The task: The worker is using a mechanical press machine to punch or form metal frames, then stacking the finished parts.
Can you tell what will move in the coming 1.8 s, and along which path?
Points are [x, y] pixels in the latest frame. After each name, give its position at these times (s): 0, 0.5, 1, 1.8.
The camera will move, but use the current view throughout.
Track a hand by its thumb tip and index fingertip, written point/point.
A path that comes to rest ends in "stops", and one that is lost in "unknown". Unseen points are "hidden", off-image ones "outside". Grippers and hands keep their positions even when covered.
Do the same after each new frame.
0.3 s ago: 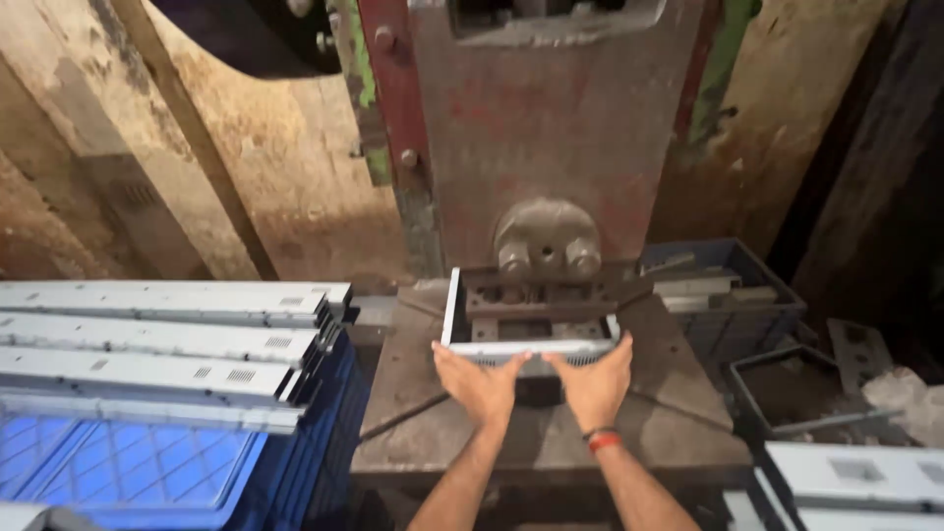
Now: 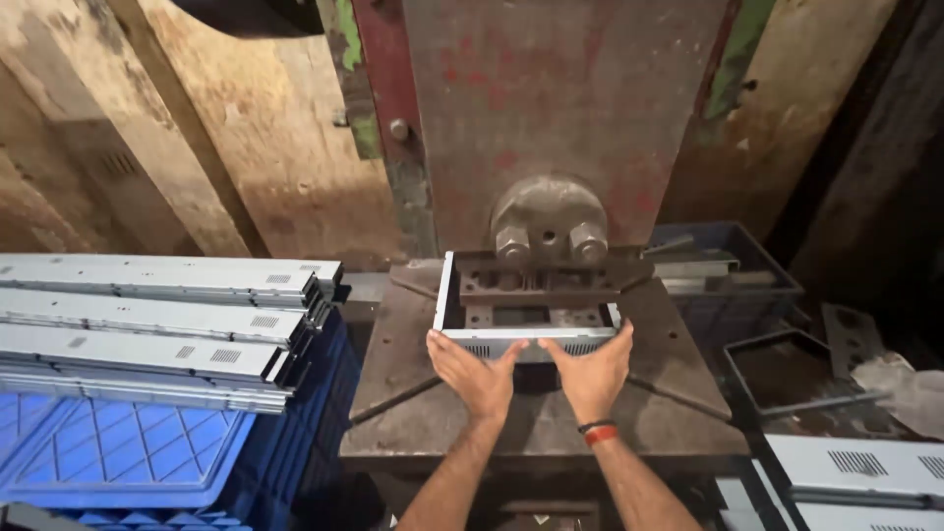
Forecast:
left hand: [528, 343]/[431, 335] [529, 337]/[430, 330] [462, 332]/[408, 324] [431, 307]/[425, 282]
right hand: [542, 340]/[628, 318] [540, 336]/[620, 316] [621, 327]/[644, 315] [574, 383]/[623, 314]

